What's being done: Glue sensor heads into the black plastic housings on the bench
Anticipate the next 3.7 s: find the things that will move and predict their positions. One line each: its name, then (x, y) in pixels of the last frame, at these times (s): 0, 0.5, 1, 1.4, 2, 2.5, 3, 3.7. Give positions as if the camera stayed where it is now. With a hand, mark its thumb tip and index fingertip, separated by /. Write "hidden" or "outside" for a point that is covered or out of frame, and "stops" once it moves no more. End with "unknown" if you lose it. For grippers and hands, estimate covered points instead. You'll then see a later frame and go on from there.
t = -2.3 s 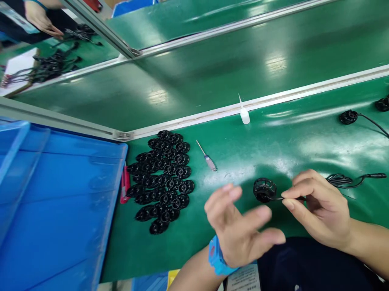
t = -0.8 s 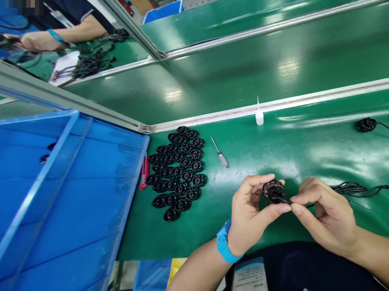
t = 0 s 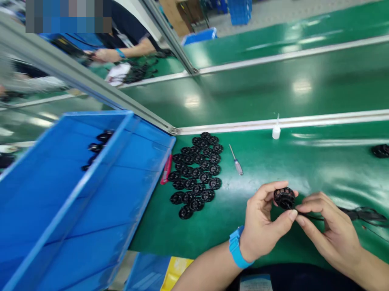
black round housing with cable: (284, 198) (260, 172) (256, 151) stops
left hand: (299, 215)/(287, 185) (269, 178)/(259, 167) (270, 179)/(261, 161) (316, 239)/(319, 228) (310, 230)/(304, 227) (308, 226)/(306, 219) (310, 227)/(303, 221) (258, 165)/(257, 150)

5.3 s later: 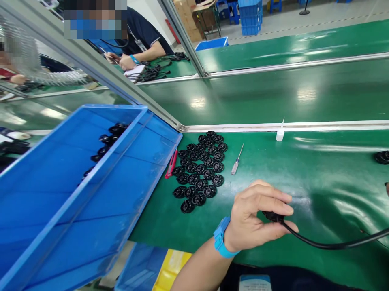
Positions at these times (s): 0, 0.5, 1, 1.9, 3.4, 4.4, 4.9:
black round housing with cable: (274, 216) (276, 218) (273, 182) (262, 162) stops
black round housing with cable: (382, 158) (382, 158) (382, 158) (383, 155) (300, 206) (297, 198) (294, 198)
left hand: (301, 231)/(291, 216) (302, 231)/(293, 220) (283, 194)/(273, 173) (275, 181)/(279, 169) (295, 200)/(301, 189) (300, 206)/(303, 189) (297, 204)/(301, 189)

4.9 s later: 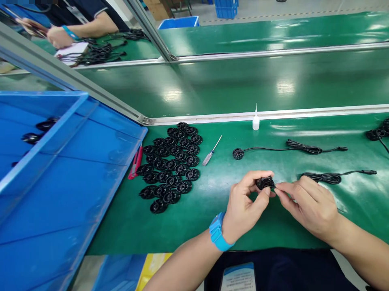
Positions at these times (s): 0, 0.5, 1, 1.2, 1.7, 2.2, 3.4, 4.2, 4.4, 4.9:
small white glue bottle: (256, 122) (256, 122) (256, 122) (256, 122) (256, 122) (259, 118) hidden (333, 188) (339, 167) (294, 123)
right hand: (279, 190)/(279, 191) (279, 188)/(280, 189) (278, 192)/(279, 185) (282, 191)/(281, 190) (291, 153)/(291, 142) (252, 121)/(258, 121) unknown

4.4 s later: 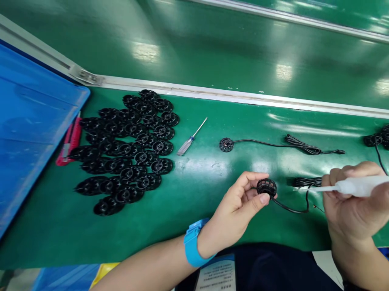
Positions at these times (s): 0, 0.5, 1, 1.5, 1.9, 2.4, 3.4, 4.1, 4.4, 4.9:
black round housing with cable: (266, 188) (264, 188) (263, 188) (266, 198) (265, 197) (265, 196) (260, 199) (265, 211) (268, 216) (267, 208)
small white glue bottle: (357, 187) (304, 119) (261, 106) stops
left hand: (272, 194)/(269, 180) (270, 195)/(266, 180) (270, 197)/(262, 178) (278, 216)/(264, 188) (277, 216)/(264, 186) (276, 212)/(265, 185) (266, 210)/(260, 191) (273, 232)/(268, 204) (276, 231)/(272, 215) (274, 227)/(273, 200)
right hand: outside/(348, 180) (299, 122)/(299, 112) (263, 117)/(270, 98) (282, 214)/(284, 206) (283, 209)/(282, 210) (282, 206)/(282, 208) (275, 212)/(276, 210) (284, 216)/(286, 224) (286, 222)/(288, 232) (282, 214)/(289, 223)

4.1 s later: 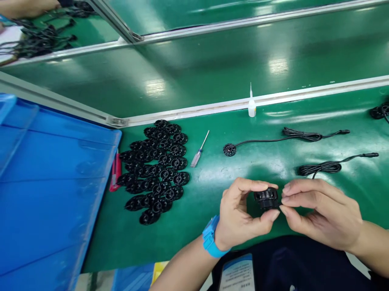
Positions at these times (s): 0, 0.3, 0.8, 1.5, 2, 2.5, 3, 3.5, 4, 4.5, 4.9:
black round housing with cable: (266, 199) (269, 203) (268, 196) (266, 186) (267, 184) (263, 185) (262, 184) (264, 183) (263, 183) (267, 189) (267, 190)
left hand: (279, 217)/(266, 192) (280, 215)/(269, 201) (279, 213)/(270, 188) (279, 203)/(264, 175) (278, 199)/(267, 167) (277, 199)/(268, 167) (270, 197)/(266, 168) (272, 194)/(268, 169) (272, 195)/(268, 170) (276, 203)/(277, 177) (276, 203)/(279, 180)
right hand: (284, 201)/(285, 207) (286, 206)/(288, 214) (283, 200)/(289, 206) (280, 194)/(284, 197) (279, 195)/(286, 196) (277, 195)/(282, 196) (273, 196)/(267, 188) (269, 195)/(266, 182) (273, 195)/(271, 187) (276, 203)/(270, 193) (273, 203)/(269, 190)

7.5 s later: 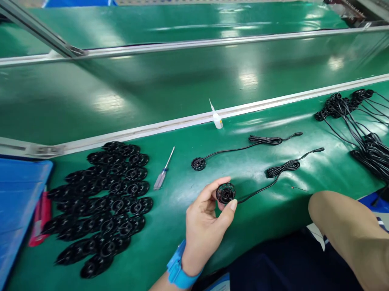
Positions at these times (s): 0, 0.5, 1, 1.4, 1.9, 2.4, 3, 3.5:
black round housing with cable: (226, 193) (226, 193) (227, 199) (223, 203) (225, 204) (223, 222) (228, 227) (224, 223)
left hand: (235, 199)/(229, 181) (234, 198)/(229, 181) (236, 209)/(231, 186) (235, 214)/(226, 189) (240, 223)/(223, 191) (242, 239)/(214, 221) (244, 240)/(212, 233) (245, 246)/(215, 211)

